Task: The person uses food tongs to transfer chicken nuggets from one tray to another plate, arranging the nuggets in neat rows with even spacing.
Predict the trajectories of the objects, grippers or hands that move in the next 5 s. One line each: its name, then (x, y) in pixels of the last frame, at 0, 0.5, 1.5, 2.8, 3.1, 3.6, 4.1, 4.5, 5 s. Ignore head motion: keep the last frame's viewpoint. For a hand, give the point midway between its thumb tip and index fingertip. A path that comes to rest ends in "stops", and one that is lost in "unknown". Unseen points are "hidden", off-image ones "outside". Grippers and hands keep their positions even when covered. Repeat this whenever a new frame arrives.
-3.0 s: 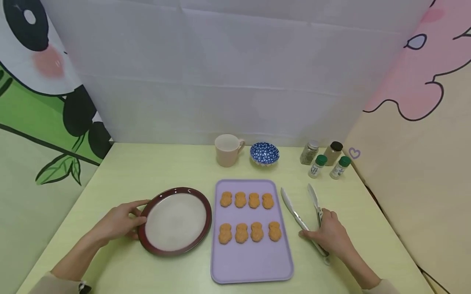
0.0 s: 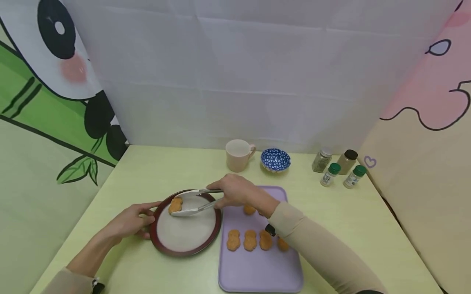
metal food tongs: (209, 199) (215, 197) (286, 202) (220, 198) (219, 198) (263, 194) (300, 203) (300, 204) (264, 193)
chicken nugget: (249, 210) (249, 210) (251, 205) (188, 203) stops
chicken nugget: (264, 209) (264, 209) (264, 209) (264, 209) (264, 209) (264, 209) (264, 209) (265, 205) (231, 196)
right hand: (204, 197) (212, 195) (280, 201) (216, 197) (216, 197) (259, 194) (295, 202) (294, 203) (262, 194)

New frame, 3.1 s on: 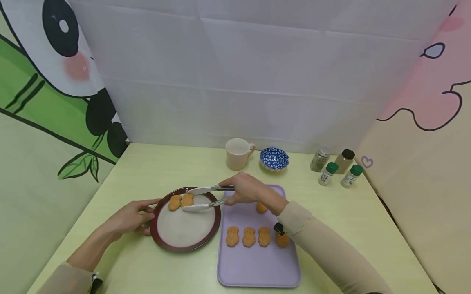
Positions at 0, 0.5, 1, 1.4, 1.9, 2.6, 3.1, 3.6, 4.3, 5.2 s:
metal food tongs: (219, 195) (261, 191) (298, 200) (297, 201) (263, 190) (229, 195) (244, 189) (310, 200) (310, 200) (239, 194)
chicken nugget: (261, 208) (261, 208) (261, 208) (263, 202) (231, 192) (198, 200) stops
chicken nugget: (277, 205) (277, 205) (277, 205) (277, 205) (277, 205) (277, 205) (277, 205) (277, 205) (276, 200) (211, 200)
right hand: (215, 194) (258, 191) (293, 199) (292, 200) (261, 191) (225, 194) (242, 190) (304, 198) (304, 198) (234, 193)

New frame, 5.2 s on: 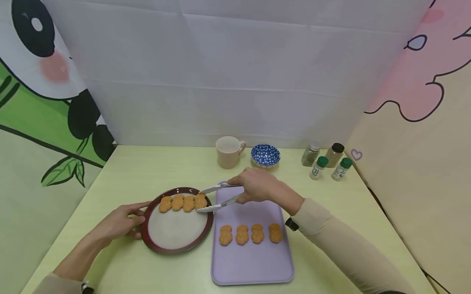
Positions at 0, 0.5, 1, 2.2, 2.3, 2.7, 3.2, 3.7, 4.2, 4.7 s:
metal food tongs: (230, 194) (238, 193) (266, 222) (192, 214) (191, 213) (188, 215) (229, 205) (281, 228) (274, 222) (209, 215)
chicken nugget: (225, 235) (225, 235) (225, 235) (158, 222) stops
chicken nugget: (242, 234) (242, 234) (242, 234) (242, 234) (242, 234) (242, 234) (242, 234) (242, 234) (237, 225) (176, 221)
right hand: (226, 192) (234, 193) (258, 221) (189, 213) (186, 213) (184, 214) (225, 206) (275, 225) (268, 219) (207, 213)

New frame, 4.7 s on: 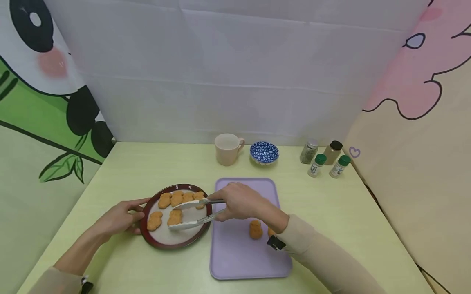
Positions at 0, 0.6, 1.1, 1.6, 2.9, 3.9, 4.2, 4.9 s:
metal food tongs: (208, 211) (201, 211) (246, 206) (292, 220) (217, 209) (271, 210) (309, 220) (293, 215)
chicken nugget: (255, 229) (255, 229) (255, 229) (255, 229) (183, 217) (180, 220) stops
chicken nugget: (272, 232) (272, 232) (272, 232) (272, 232) (272, 232) (272, 232) (272, 232) (255, 219)
right hand: (206, 209) (196, 211) (241, 206) (285, 220) (212, 208) (265, 209) (302, 219) (289, 214)

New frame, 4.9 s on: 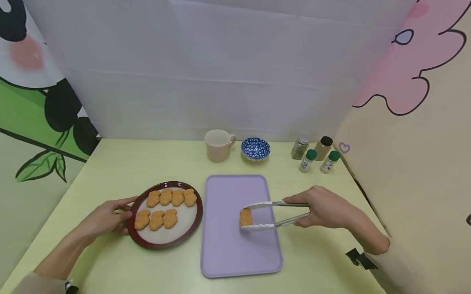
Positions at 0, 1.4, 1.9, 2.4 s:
metal food tongs: (284, 213) (222, 205) (289, 190) (303, 203)
chicken nugget: (246, 217) (184, 217) stops
right hand: (280, 212) (218, 204) (283, 190) (301, 205)

